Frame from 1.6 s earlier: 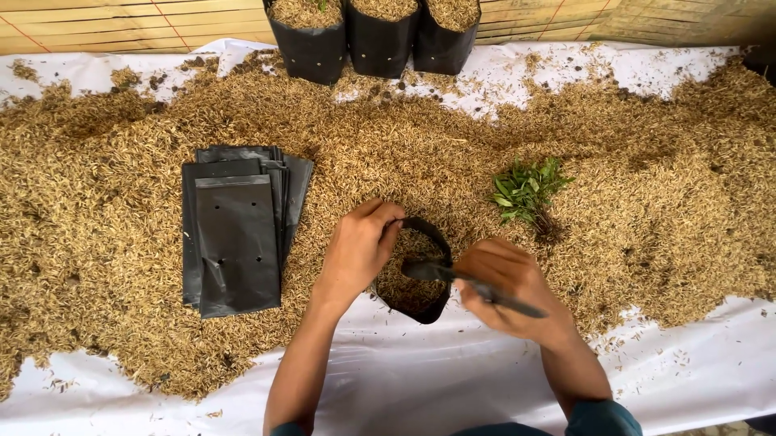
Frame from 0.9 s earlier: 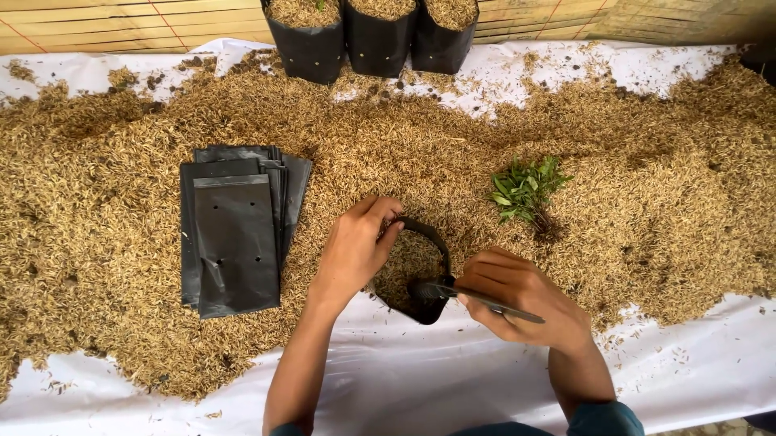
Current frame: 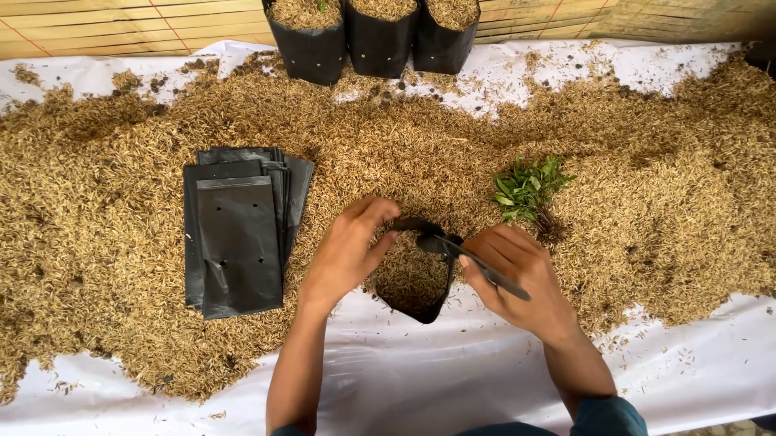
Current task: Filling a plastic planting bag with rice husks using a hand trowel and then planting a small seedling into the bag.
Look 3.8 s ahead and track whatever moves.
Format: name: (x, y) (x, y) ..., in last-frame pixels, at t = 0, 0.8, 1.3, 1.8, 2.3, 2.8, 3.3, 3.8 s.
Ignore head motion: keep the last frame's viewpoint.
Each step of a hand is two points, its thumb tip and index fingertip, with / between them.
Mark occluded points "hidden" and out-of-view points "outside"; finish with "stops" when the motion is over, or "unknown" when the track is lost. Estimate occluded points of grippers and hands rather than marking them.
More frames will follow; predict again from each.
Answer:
black hand trowel: (467, 258) (438, 289) (458, 289) (456, 270) (436, 264) (500, 115) (464, 124) (436, 126)
left hand: (385, 234)/(401, 215) (380, 229)/(394, 217) (395, 235)/(417, 224) (397, 235)/(417, 225) (399, 233)/(415, 222) (378, 232)/(405, 208) (373, 233)/(397, 202) (365, 229)/(389, 198)
right hand: (466, 256)/(467, 263) (434, 291)/(435, 292) (458, 291)/(461, 295) (454, 266)/(456, 272) (423, 256)/(420, 253) (532, 123)/(522, 98) (480, 133)/(472, 125) (452, 133)/(444, 129)

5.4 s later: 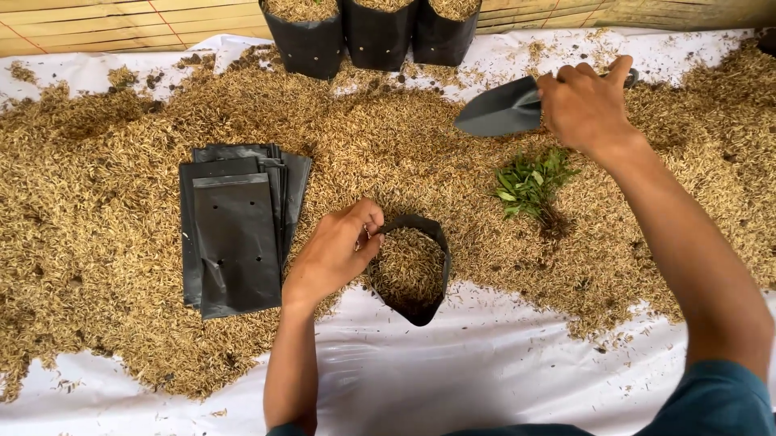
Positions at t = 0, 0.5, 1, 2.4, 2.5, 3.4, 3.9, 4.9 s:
black hand trowel: (529, 101) (450, 124) (437, 131) (470, 184) (479, 154) (492, 236) (482, 268) (459, 272)
left hand: (371, 239)/(375, 232) (372, 242)/(382, 230) (373, 240)/(383, 234) (390, 271)/(394, 219) (399, 271)/(395, 220) (377, 237)/(390, 218) (387, 236)/(408, 229) (386, 235)/(399, 214)
right hand: (542, 100)/(544, 94) (466, 126)/(453, 121) (448, 131)/(444, 134) (499, 191)/(509, 176) (500, 182)/(504, 172) (476, 236)/(465, 246) (472, 265)/(466, 282) (462, 277)/(448, 274)

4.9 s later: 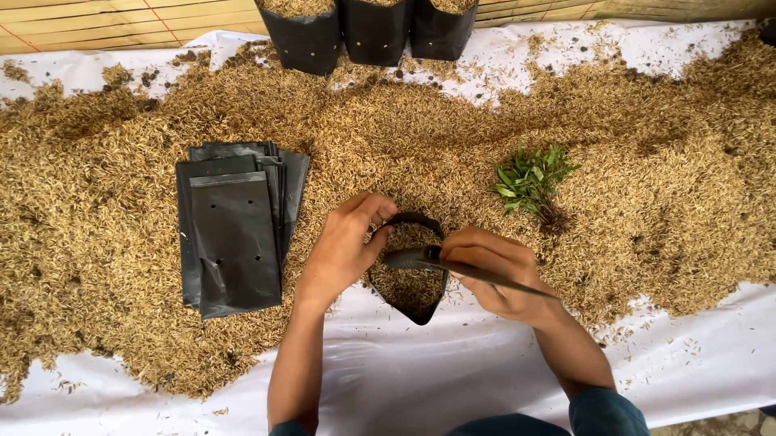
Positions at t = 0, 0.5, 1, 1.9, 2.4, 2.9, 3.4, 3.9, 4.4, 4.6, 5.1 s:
black hand trowel: (458, 266) (468, 258) (452, 268) (447, 258) (460, 251) (452, 273) (457, 295) (470, 151) (513, 95) (456, 110) (489, 93)
left hand: (384, 231)/(397, 209) (383, 230)/(392, 220) (382, 226)/(389, 215) (382, 223)/(387, 213) (374, 232)/(410, 220) (384, 230)/(410, 217) (387, 225)/(412, 213) (366, 215)/(388, 198) (368, 218)/(383, 193) (369, 219)/(384, 195) (371, 219)/(382, 201)
right hand: (461, 271)/(447, 269) (465, 258)/(450, 257) (448, 270)/(437, 269) (446, 263)/(437, 255) (458, 251)/(453, 247) (445, 272)/(436, 267) (442, 290)/(441, 291) (478, 193)/(476, 169) (540, 106)/(517, 92) (471, 116)/(452, 110) (503, 93)/(497, 89)

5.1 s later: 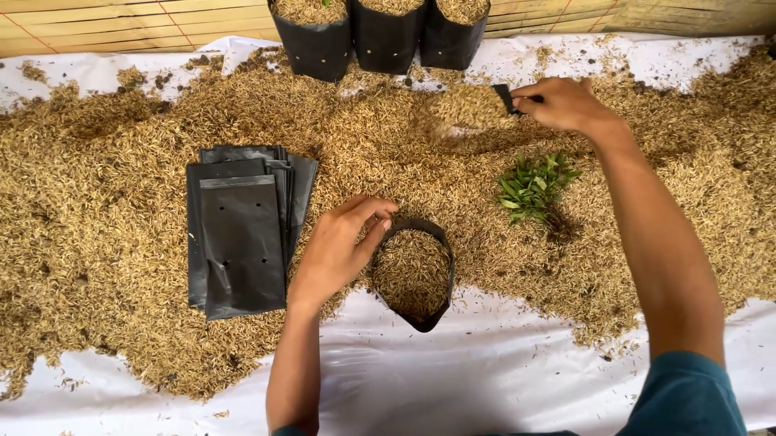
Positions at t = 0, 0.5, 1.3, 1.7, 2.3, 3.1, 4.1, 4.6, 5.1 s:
black hand trowel: (502, 101) (476, 177) (532, 184) (497, 245) (499, 257) (478, 293) (494, 296) (476, 261) (465, 289)
left hand: (382, 223)/(395, 205) (375, 220)/(391, 213) (387, 243)/(399, 225) (388, 236)/(397, 228) (391, 235)/(399, 226) (390, 231)/(402, 222) (401, 227)/(407, 221) (400, 225)/(405, 223) (397, 225)/(402, 224)
right hand: (516, 101)/(510, 97) (496, 174)/(481, 165) (517, 214)/(511, 190) (477, 241)/(465, 239) (483, 250)/(483, 261) (455, 291)/(454, 292) (472, 292)/(482, 292) (463, 259)/(466, 260) (446, 283)/(445, 278)

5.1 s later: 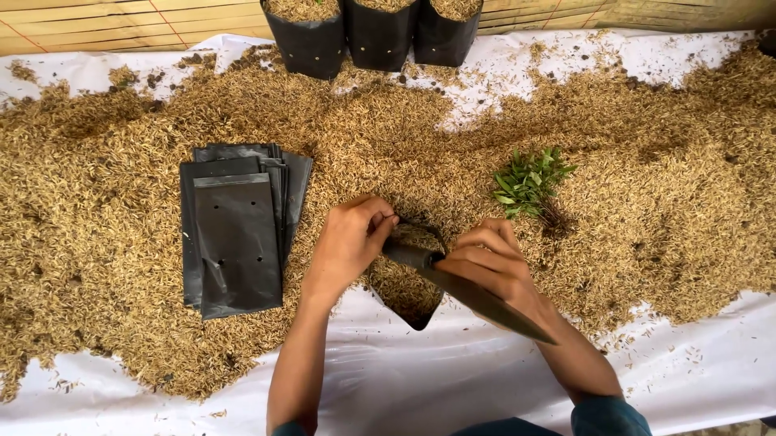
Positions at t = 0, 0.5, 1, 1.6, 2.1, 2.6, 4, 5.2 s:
black hand trowel: (456, 283) (470, 272) (461, 274) (481, 265) (483, 295) (498, 237) (481, 112) (501, 89)
open black plastic planting bag: (406, 275) (406, 272) (405, 274) (406, 270) (407, 270) (405, 266) (413, 260) (414, 266)
left hand: (389, 222)/(393, 221) (388, 222)/(394, 220) (390, 223)/(394, 219) (390, 220)/(396, 217) (408, 343)/(358, 230) (425, 317)/(366, 237) (421, 307)/(374, 246) (425, 306)/(377, 240)
right hand: (437, 278)/(436, 273) (455, 271)/(459, 275) (442, 273)/(445, 273) (465, 261)/(470, 267) (457, 292)/(464, 298) (458, 274)/(449, 249) (499, 108)/(496, 106) (514, 81)/(513, 75)

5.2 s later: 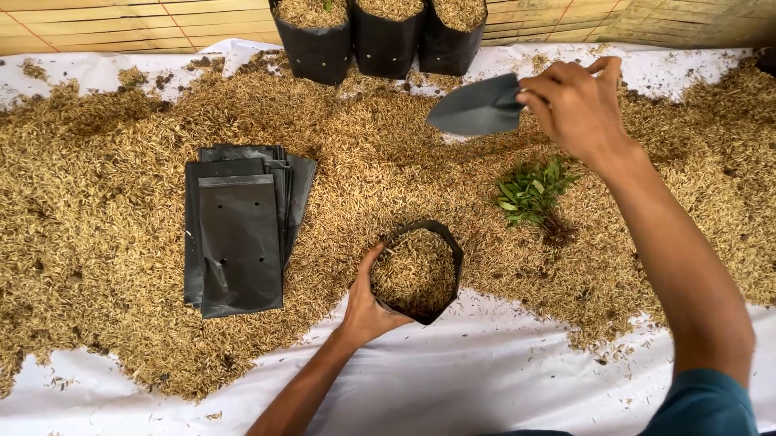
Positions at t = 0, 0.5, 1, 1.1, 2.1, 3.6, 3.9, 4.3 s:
black hand trowel: (507, 99) (454, 107) (484, 114) (504, 104) (443, 219) (518, 224) (501, 244) (486, 259)
left hand: (426, 311)/(380, 244) (427, 315)/(384, 240) (429, 315)/(380, 244) (428, 312)/(378, 242) (423, 311)/(371, 243) (409, 269)/(419, 199) (383, 276)/(408, 201) (380, 239)/(394, 199)
right hand: (521, 91)/(519, 85) (461, 107)/(455, 96) (489, 106)/(487, 109) (513, 98)/(511, 102) (451, 216)/(448, 214) (508, 224)/(495, 235) (487, 241)/(477, 241) (474, 255)/(467, 251)

